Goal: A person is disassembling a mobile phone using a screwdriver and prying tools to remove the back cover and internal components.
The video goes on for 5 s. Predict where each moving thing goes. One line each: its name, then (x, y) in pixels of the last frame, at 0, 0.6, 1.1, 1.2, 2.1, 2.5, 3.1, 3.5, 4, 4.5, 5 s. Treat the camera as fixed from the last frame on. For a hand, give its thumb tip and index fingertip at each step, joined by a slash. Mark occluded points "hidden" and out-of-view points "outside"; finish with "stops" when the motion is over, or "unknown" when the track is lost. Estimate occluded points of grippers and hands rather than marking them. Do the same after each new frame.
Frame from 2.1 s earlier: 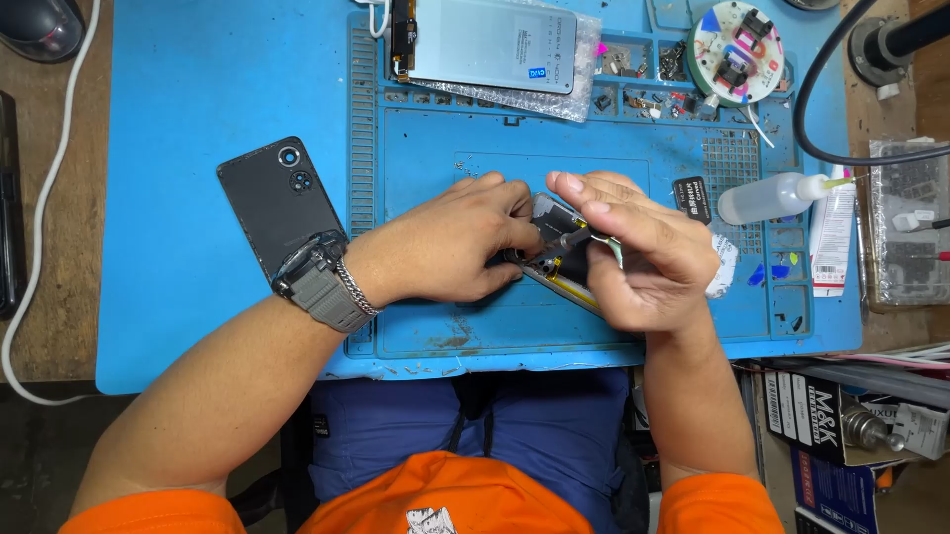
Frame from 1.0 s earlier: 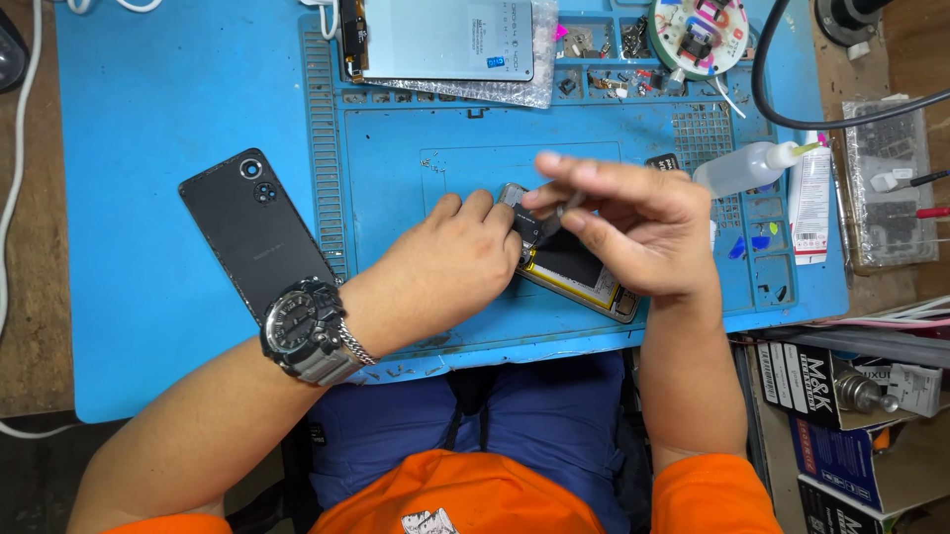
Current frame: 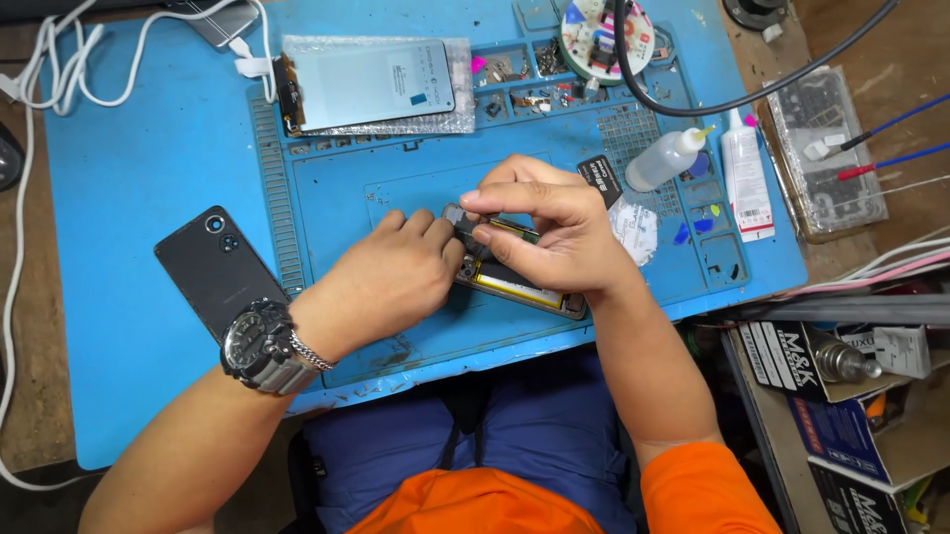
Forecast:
opened smartphone with exposed battery: (517, 271) (517, 271) (517, 271) (517, 271) (517, 271) (517, 271) (604, 322) (542, 265) (508, 215) (514, 201) (548, 219)
dark precision screwdriver: (502, 227) (502, 228) (477, 230) (477, 229) (492, 227) (488, 213) (637, 296) (596, 244) (516, 301) (548, 275) (641, 237)
left hand: (440, 266)/(437, 256) (448, 264)/(441, 263) (360, 202)/(367, 187) (362, 189)/(372, 179) (462, 285)/(465, 259) (462, 284)/(466, 263) (544, 337)/(556, 294) (462, 274)/(453, 227) (451, 280)/(374, 174) (446, 281)/(374, 165) (432, 250)/(414, 174)
right hand: (476, 229)/(468, 200) (475, 232)/(459, 205) (480, 232)/(469, 196) (477, 233)/(473, 196) (478, 238)/(474, 202) (488, 218)/(485, 172) (580, 356)/(652, 324) (552, 272)/(569, 257) (519, 267)/(520, 261) (534, 246)/(531, 238) (562, 238)/(583, 225)

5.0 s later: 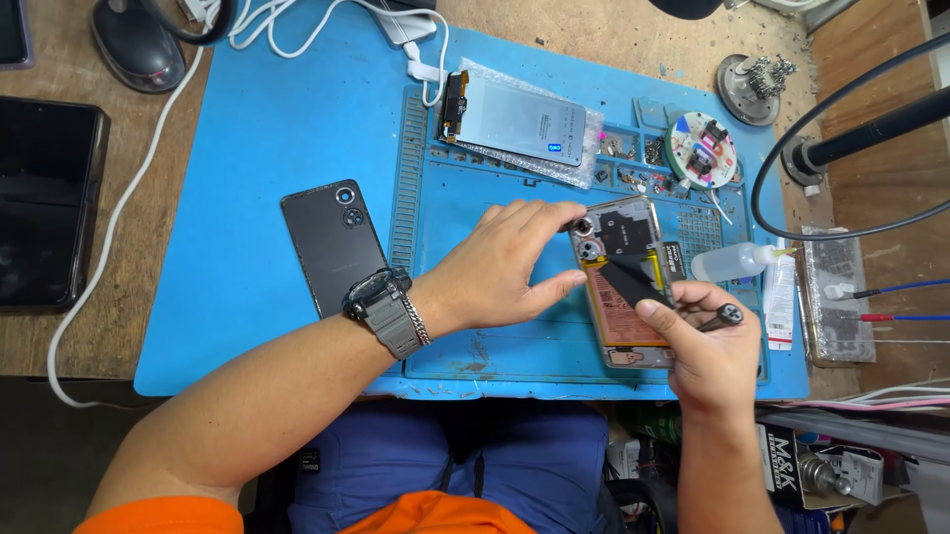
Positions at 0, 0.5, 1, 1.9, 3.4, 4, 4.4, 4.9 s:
opened smartphone with exposed battery: (625, 282) (598, 286) (584, 272) (555, 263) (577, 265) (643, 270) (621, 308) (574, 337)
dark precision screwdriver: (717, 319) (676, 336) (652, 351) (590, 354) (630, 342) (734, 298) (703, 295) (609, 308)
left hand: (576, 278)/(581, 214) (572, 255)/(567, 206) (560, 241)/(558, 188) (539, 236)/(528, 194) (536, 230)/(545, 197) (530, 334)/(533, 329) (511, 261)/(505, 260) (495, 200)/(491, 207)
right hand: (647, 301)/(665, 295) (614, 307)/(636, 302) (585, 307)/(609, 303) (558, 294)/(570, 295) (578, 294)/(603, 299) (665, 286)/(688, 278) (638, 315)/(650, 305) (591, 343)/(590, 342)

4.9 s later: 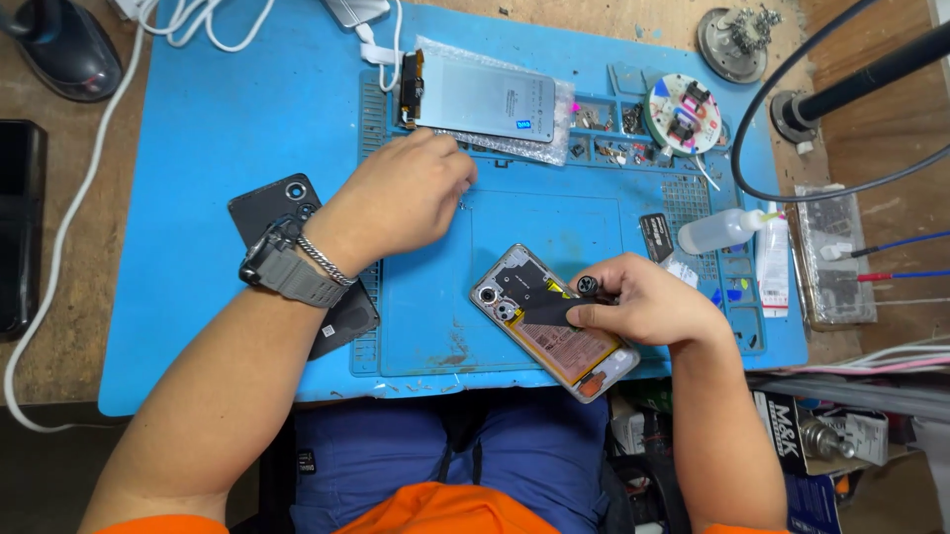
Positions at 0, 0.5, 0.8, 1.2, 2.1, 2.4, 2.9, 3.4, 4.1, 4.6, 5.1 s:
opened smartphone with exposed battery: (555, 322) (588, 275) (567, 287) (556, 283) stops
dark precision screwdriver: (589, 289) (661, 282) (603, 329) (602, 344) (538, 193) (543, 195) (529, 212) (528, 217) (537, 224) (562, 198) (550, 199)
left hand: (459, 185)/(458, 192) (520, 288)/(533, 235) (541, 392)/(556, 257) (515, 353)/(550, 254) (489, 298)/(482, 257) (485, 291)/(487, 254) (481, 276)/(481, 253) (455, 190)/(460, 195) (494, 259)/(499, 250) (501, 250)/(497, 249) (495, 252)/(490, 251)
right hand: (573, 327)/(571, 325) (613, 279)/(623, 290) (559, 300)/(567, 305) (604, 348)/(574, 332) (529, 195)/(568, 153) (540, 196)/(587, 147) (515, 223)/(543, 178) (528, 222)/(534, 194) (541, 229)/(549, 199) (566, 202)/(615, 144) (549, 206)/(583, 152)

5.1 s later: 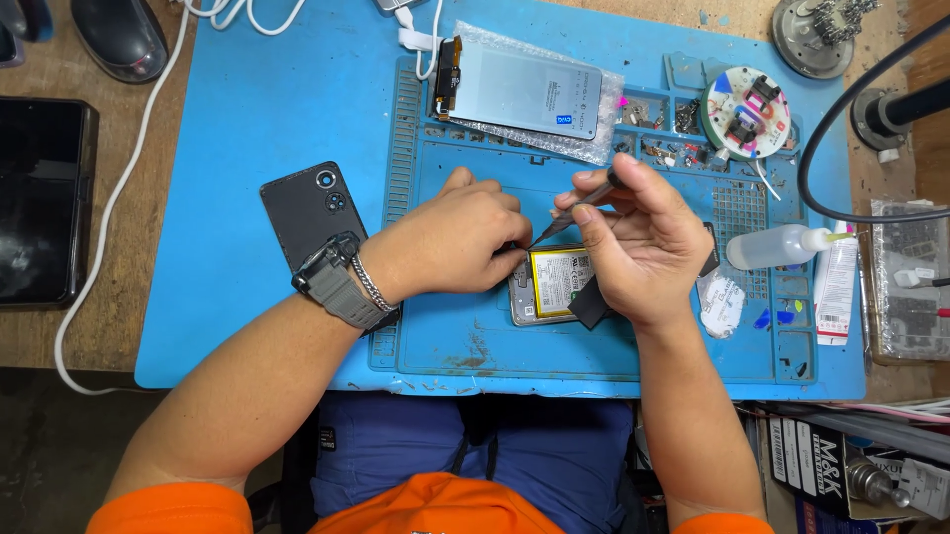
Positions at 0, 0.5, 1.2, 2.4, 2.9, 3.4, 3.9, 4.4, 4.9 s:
dark precision screwdriver: (579, 206) (612, 193) (599, 200) (546, 234) (551, 234) (551, 229) (572, 223) (557, 256) (560, 266)
left hand: (517, 256)/(513, 254) (518, 258)/(516, 245) (516, 252)/(508, 234) (509, 249)/(512, 251) (506, 254)/(511, 254) (513, 257)/(513, 254) (513, 260)/(507, 241) (511, 254)/(503, 240) (510, 254)/(498, 242)
right hand: (578, 213)/(620, 157) (616, 195)/(669, 137) (600, 200)/(651, 142) (554, 227)/(557, 212) (561, 236)/(572, 207) (546, 236)/(581, 188) (572, 223)/(603, 164) (552, 263)/(563, 226) (539, 283)/(558, 243)

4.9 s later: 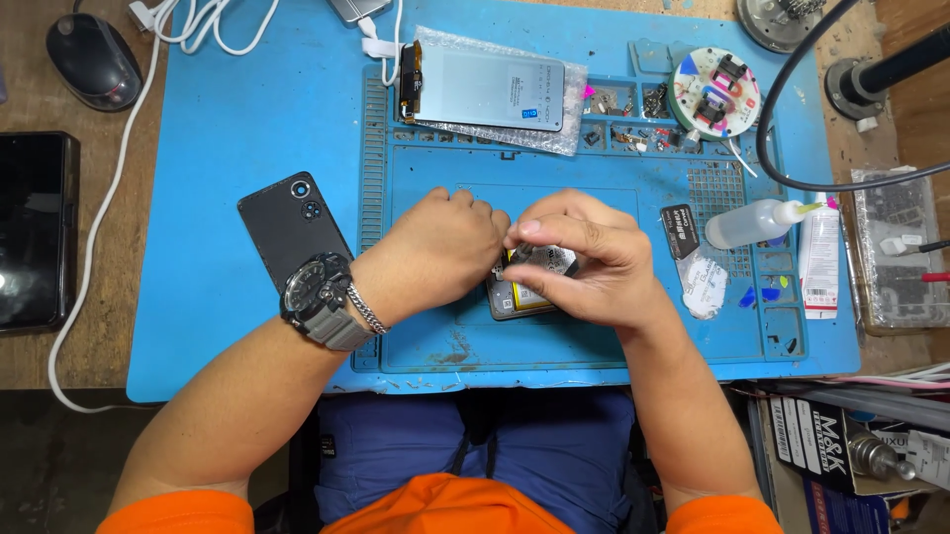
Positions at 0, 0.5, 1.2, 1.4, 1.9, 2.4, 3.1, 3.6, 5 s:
dark precision screwdriver: (522, 254) (522, 251) (533, 268) (523, 254) (528, 248) (527, 254) (539, 230) (518, 234) (509, 256)
left hand: (487, 249)/(475, 238) (455, 219)/(464, 206) (461, 221)/(478, 219) (463, 225)/(480, 221) (453, 208)/(472, 209) (463, 220)/(477, 218) (502, 279)/(502, 275) (455, 229)/(450, 230) (477, 280)/(487, 273)
right hand: (505, 273)/(516, 231) (511, 270)/(523, 235) (508, 290)/(521, 252) (528, 250)/(525, 226) (537, 241)/(527, 229) (537, 247)/(528, 235) (538, 238)/(560, 184) (518, 240)/(534, 191) (509, 265)/(513, 254)

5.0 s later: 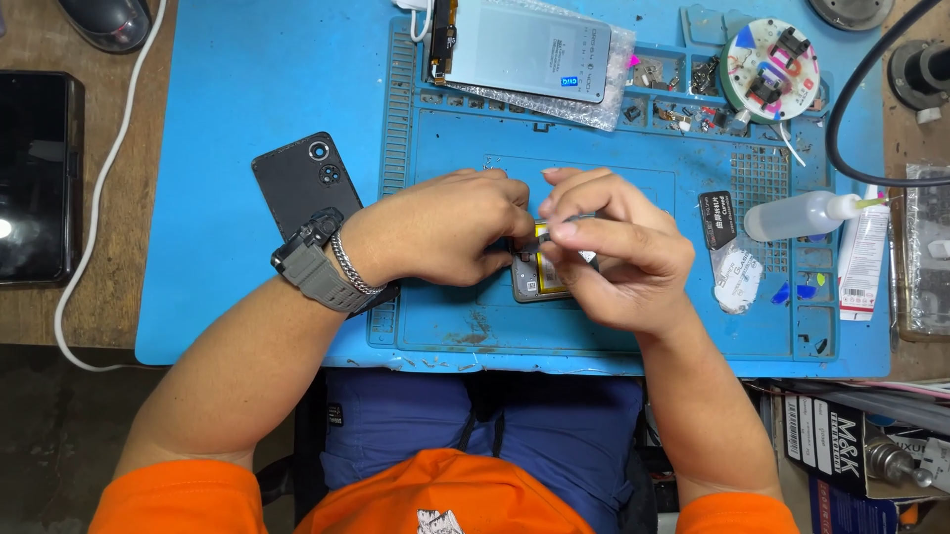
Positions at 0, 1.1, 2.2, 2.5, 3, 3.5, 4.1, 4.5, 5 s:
dark precision screwdriver: (546, 237) (551, 240) (581, 202) (578, 205) (554, 224) (543, 259) (548, 262) (561, 269) (566, 269)
left hand: (502, 259)/(513, 253) (515, 258)/(517, 253) (508, 257)/(508, 240) (505, 247)/(505, 236) (463, 193)/(490, 172) (477, 201)/(497, 199) (480, 207)/(494, 199) (503, 256)/(501, 247) (509, 278)/(492, 261)
right hand: (544, 246)/(553, 236) (549, 251)/(552, 221) (574, 211)/(611, 143) (574, 212)/(608, 147) (545, 231)/(565, 181) (544, 278)/(552, 265) (523, 272)/(524, 241) stops

